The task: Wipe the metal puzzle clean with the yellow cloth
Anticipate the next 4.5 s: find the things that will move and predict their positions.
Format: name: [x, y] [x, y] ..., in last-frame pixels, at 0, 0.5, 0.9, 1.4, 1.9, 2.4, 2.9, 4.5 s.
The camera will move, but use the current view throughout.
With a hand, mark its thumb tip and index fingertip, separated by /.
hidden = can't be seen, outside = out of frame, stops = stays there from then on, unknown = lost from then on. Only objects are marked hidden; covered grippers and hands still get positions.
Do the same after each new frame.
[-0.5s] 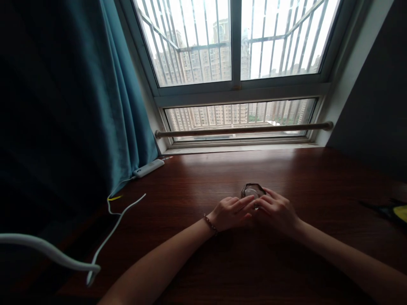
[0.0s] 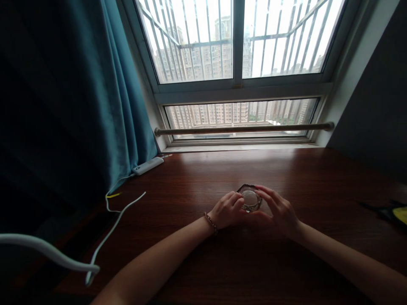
shiny ring-shaped metal puzzle: [249, 198] [251, 200] [233, 181] [182, 168] stops
yellow cloth with black trim: [401, 214] [401, 214] [401, 214] [401, 214] [401, 214] [401, 214] [402, 216] [169, 219]
left hand: [249, 212]/[245, 205] [249, 219]/[249, 211] [233, 193]/[231, 188] [186, 173]/[183, 171] [186, 174]/[184, 172] [186, 172]/[181, 166] [235, 198]/[239, 187] [177, 236]/[186, 210]
right hand: [256, 212]/[256, 193] [256, 215]/[259, 189] [258, 209]/[260, 184] [257, 209]/[255, 188] [257, 209]/[255, 188] [265, 192]/[270, 176] [320, 181]/[331, 190] [257, 223]/[253, 223]

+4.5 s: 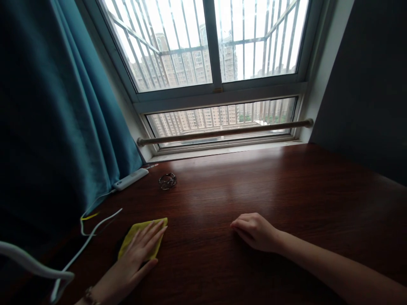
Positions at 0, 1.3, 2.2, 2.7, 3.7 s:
left hand: [157, 256]/[165, 226] [248, 295]/[265, 279] [247, 292]/[264, 270] [247, 288]/[263, 269] [247, 293]/[264, 270]
right hand: [238, 232]/[235, 232] outside/[219, 283] outside/[222, 296] stops

